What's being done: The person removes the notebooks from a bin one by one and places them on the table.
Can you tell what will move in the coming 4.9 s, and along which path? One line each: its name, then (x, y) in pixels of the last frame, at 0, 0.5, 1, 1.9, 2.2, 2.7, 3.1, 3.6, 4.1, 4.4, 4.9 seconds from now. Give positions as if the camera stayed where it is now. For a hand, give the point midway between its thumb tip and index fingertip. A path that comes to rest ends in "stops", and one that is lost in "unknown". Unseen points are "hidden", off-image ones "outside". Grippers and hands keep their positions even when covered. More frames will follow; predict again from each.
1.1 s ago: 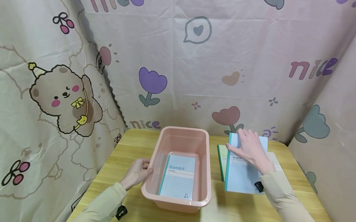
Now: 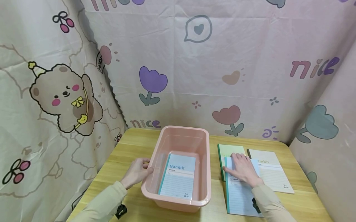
right hand: (225, 165) (225, 162) (225, 160) (218, 147) (208, 141) (183, 135) (171, 135) (168, 142) (169, 152) (168, 157) (167, 161)

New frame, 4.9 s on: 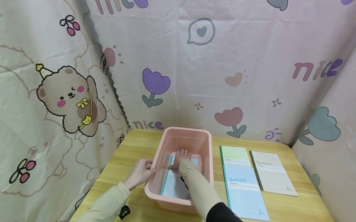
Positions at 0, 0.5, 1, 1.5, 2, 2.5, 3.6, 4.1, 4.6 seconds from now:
light blue Gambit notebook: (180, 176) (180, 176) (180, 176) (180, 176) (180, 176) (179, 174) (185, 168) (185, 163) (185, 155)
right hand: (170, 162) (169, 162) (169, 162) (169, 161) (168, 163) (167, 161) (170, 152) (168, 146) (165, 137)

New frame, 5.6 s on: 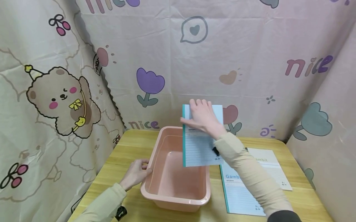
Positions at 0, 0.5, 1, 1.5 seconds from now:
light blue Gambit notebook: (204, 136) (248, 152) (278, 178) (284, 188)
right hand: (184, 115) (227, 132) (257, 155) (263, 167)

